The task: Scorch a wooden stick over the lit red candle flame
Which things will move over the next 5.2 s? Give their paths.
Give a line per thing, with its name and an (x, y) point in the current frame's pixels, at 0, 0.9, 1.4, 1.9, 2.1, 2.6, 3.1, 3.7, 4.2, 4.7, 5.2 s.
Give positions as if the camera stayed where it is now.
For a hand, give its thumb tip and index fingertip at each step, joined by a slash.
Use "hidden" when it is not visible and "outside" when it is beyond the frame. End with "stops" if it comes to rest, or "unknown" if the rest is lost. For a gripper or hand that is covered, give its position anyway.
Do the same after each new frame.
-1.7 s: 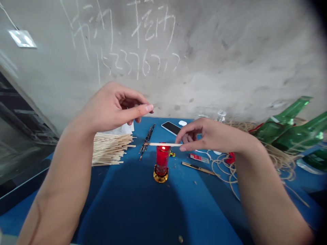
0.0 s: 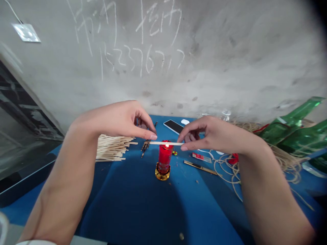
thin wooden stick: (175, 144) (173, 144) (172, 144) (170, 143) (169, 143) (168, 143) (167, 143) (166, 143) (166, 141) (167, 139) (169, 140)
left hand: (156, 139)/(153, 138) (155, 140)/(151, 142) (155, 141)/(150, 143) (155, 141)/(150, 142) (155, 142)/(150, 143) (155, 143)/(150, 143) (155, 143)/(149, 143) (154, 145)/(150, 144) (154, 144)/(148, 140) (156, 142)/(156, 131) (149, 146)/(153, 135)
right hand: (179, 151)/(179, 145) (176, 151)/(178, 145) (175, 151)/(178, 146) (172, 151)/(177, 146) (173, 151)/(177, 146) (172, 151)/(177, 146) (172, 151)/(177, 146) (170, 151)/(175, 145) (170, 149)/(175, 144) (173, 147)/(177, 143) (175, 147)/(179, 143)

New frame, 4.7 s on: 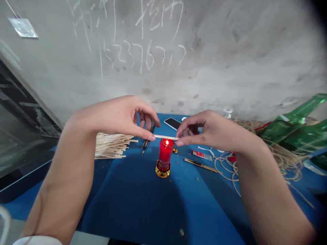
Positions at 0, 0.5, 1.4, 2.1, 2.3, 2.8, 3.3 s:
thin wooden stick: (168, 137) (170, 138) (170, 139) (171, 141) (171, 141) (174, 141) (175, 141)
left hand: (157, 140)/(157, 129) (150, 144)/(153, 133) (148, 145)/(148, 137) (150, 145)/(146, 142) (149, 145)/(145, 143) stops
right hand: (174, 145)/(178, 141) (176, 145)/(180, 141) (181, 146)/(182, 142) (179, 147)/(180, 143) (178, 147)/(179, 143) (182, 150)/(184, 147) (183, 149)/(184, 145)

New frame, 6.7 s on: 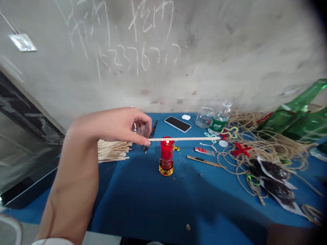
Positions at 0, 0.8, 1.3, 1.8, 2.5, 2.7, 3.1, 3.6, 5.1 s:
thin wooden stick: (183, 139) (182, 139) (182, 139) (180, 140) (180, 139) (180, 139) (179, 140) (178, 139) (176, 139)

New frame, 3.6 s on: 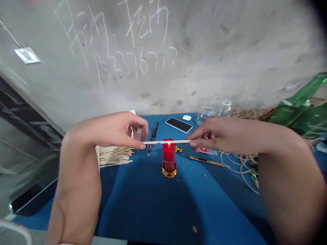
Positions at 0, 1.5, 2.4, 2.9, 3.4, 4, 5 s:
right hand: (190, 149)/(192, 154) (186, 149)/(186, 150) stops

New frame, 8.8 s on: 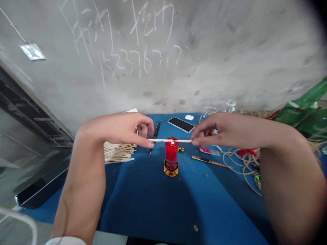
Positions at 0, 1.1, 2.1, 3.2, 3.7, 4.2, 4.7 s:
right hand: (193, 148)/(191, 146) (199, 147)/(195, 146) (193, 146)/(195, 146) (187, 145)/(188, 144) (190, 146)/(191, 144) stops

